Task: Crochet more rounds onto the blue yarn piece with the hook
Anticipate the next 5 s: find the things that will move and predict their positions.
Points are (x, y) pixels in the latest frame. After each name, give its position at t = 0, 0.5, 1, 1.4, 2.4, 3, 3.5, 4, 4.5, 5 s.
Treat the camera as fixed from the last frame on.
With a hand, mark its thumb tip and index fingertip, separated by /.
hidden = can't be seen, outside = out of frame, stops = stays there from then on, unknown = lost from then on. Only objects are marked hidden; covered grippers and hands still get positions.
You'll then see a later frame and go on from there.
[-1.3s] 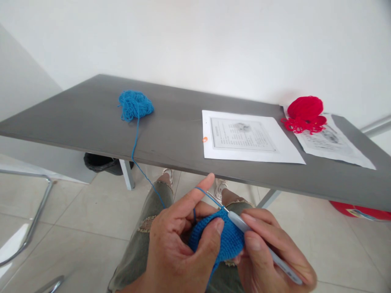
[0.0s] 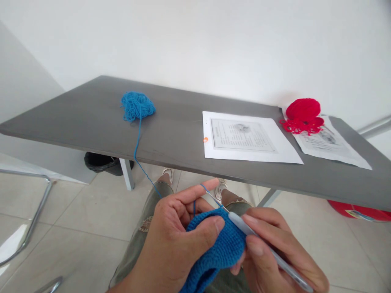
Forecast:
blue crocheted piece: (218, 246) (224, 261) (224, 265) (224, 270) (211, 234) (217, 259) (216, 262) (221, 279) outside outside
grey-handled crochet hook: (259, 240) (270, 234) (287, 236) (303, 245) (282, 272) (275, 239) (294, 254) (308, 251) (296, 242) (258, 244)
left hand: (234, 213)/(217, 182) (236, 228)/(223, 187) (235, 235)/(225, 190) (231, 238)/(225, 191) (206, 219)/(215, 185) (222, 222)/(218, 186) (220, 226)/(220, 191) (227, 239)/(242, 248) (234, 265)/(244, 232) (230, 259)/(232, 217)
right hand: (241, 235)/(246, 222) (262, 233)/(257, 221) (279, 235)/(269, 225) (287, 244)/(279, 235) (253, 244)/(238, 247) (273, 222)/(258, 229) (286, 230)/(268, 236) (310, 216)/(280, 267) (304, 198)/(279, 247) (268, 221)/(247, 236)

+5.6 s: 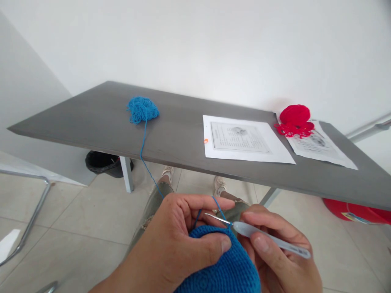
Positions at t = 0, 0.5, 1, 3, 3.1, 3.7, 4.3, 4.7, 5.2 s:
blue crocheted piece: (222, 267) (225, 278) (227, 280) (211, 231) (207, 224) (207, 201) outside (214, 237) hidden
grey-handled crochet hook: (258, 234) (268, 234) (280, 236) (270, 277) (260, 274) (245, 229) hidden hidden hidden
left hand: (237, 242)/(233, 206) (240, 263)/(237, 213) (238, 272)/(238, 219) (208, 211)/(216, 185) (207, 203)/(209, 176) (211, 183)/(214, 156) unknown
right hand: (251, 237)/(249, 220) (274, 248)/(260, 230) (284, 253)/(274, 237) (255, 264)/(232, 251) (247, 254)/(230, 238) (229, 209)/(218, 203) unknown

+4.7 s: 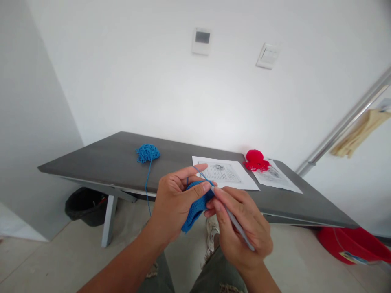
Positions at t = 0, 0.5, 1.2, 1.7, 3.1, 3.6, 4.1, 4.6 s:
blue crocheted piece: (198, 205) (194, 205) (196, 170) hidden (197, 154) (196, 154) stops
grey-handled crochet hook: (227, 212) (234, 212) (224, 172) hidden (210, 152) (211, 151) (211, 152) (218, 152)
left hand: (218, 182)/(208, 165) (221, 185)/(213, 164) (212, 161)/(209, 149) unknown
right hand: (217, 204)/(213, 190) (222, 206)/(220, 194) (217, 171)/(212, 166) unknown

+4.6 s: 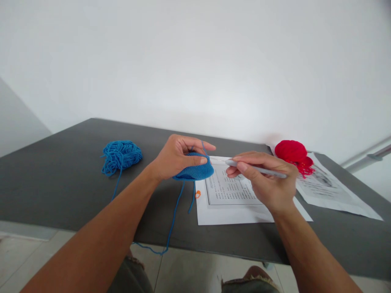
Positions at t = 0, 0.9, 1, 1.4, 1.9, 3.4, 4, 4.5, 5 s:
blue crocheted piece: (195, 168) (203, 167) (204, 167) (200, 166) (197, 166) (201, 164) (196, 162) (193, 165) (186, 168)
grey-handled crochet hook: (249, 167) (235, 156) (233, 155) (228, 160) (224, 164) (230, 152) (218, 162) (225, 159) (226, 163)
left hand: (211, 162)/(213, 151) (218, 154)/(216, 144) (219, 154)/(216, 144) (218, 152)/(212, 138) (214, 147)/(212, 136) (212, 145)/(208, 143) (212, 144)/(209, 132) (210, 149)/(210, 138) (204, 156)/(206, 147)
right hand: (235, 164)/(236, 160) (230, 146)/(224, 149) (231, 146)/(224, 149) (219, 154)/(215, 149) (215, 164)/(211, 151) (230, 145)/(220, 144) (211, 162)/(208, 147) (218, 161)/(215, 149) (218, 165)/(214, 156)

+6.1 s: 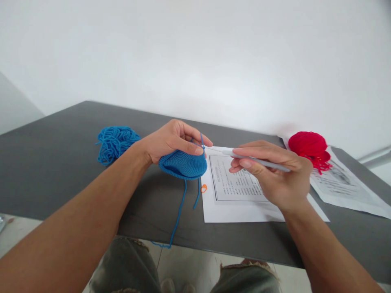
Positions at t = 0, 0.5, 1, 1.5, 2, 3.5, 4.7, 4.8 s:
blue crocheted piece: (184, 164) (182, 163) (183, 166) (188, 168) (200, 167) (210, 174) (205, 150) (199, 140)
grey-handled crochet hook: (248, 159) (245, 163) (249, 161) (245, 153) (240, 149) (256, 145) (231, 110) (215, 93)
left hand: (208, 156)/(211, 146) (206, 154)/(207, 148) (204, 159)/(203, 152) (208, 160)/(207, 152) (217, 158)/(217, 151) (220, 153)/(226, 164) (201, 131)/(200, 143) (193, 121)/(192, 134)
right hand: (235, 160)/(233, 152) (233, 167)/(226, 158) (237, 166)/(235, 156) (240, 153)/(236, 147) (241, 147)/(238, 142) (243, 139)/(243, 142) (234, 139)/(240, 140) (214, 157)/(222, 162)

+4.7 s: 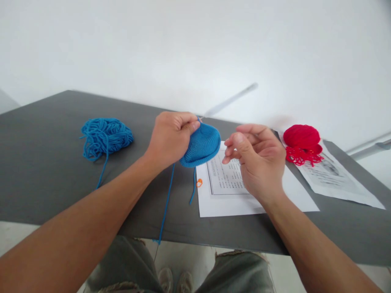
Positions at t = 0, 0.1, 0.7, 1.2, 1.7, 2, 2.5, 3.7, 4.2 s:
blue crocheted piece: (200, 145) (194, 134) (202, 142) (200, 138) (203, 142) (204, 147) (210, 160) (212, 164) (211, 164)
grey-handled crochet hook: (229, 101) (212, 81) (223, 93) (218, 90) (222, 98) (226, 104) (241, 124) (258, 128) (260, 131)
orange stitch marker: (199, 183) (199, 183) (203, 185) (207, 186) (204, 192) (211, 176) (227, 140) (222, 140) (222, 140)
left hand: (196, 124)/(195, 137) (187, 113)/(187, 128) (194, 122)/(194, 135) (191, 120)/(190, 133) (194, 124)/(193, 135) (198, 127)/(198, 138) (208, 138)/(211, 150) (212, 141)/(216, 151) (211, 141)/(216, 152)
right hand: (231, 133)/(237, 133) (210, 152)/(218, 157) (200, 185)/(195, 178) (207, 185)/(205, 184) (207, 192)/(208, 196) (210, 187)/(213, 190) (224, 142)/(224, 137) (214, 143)/(227, 135) (211, 145)/(224, 145)

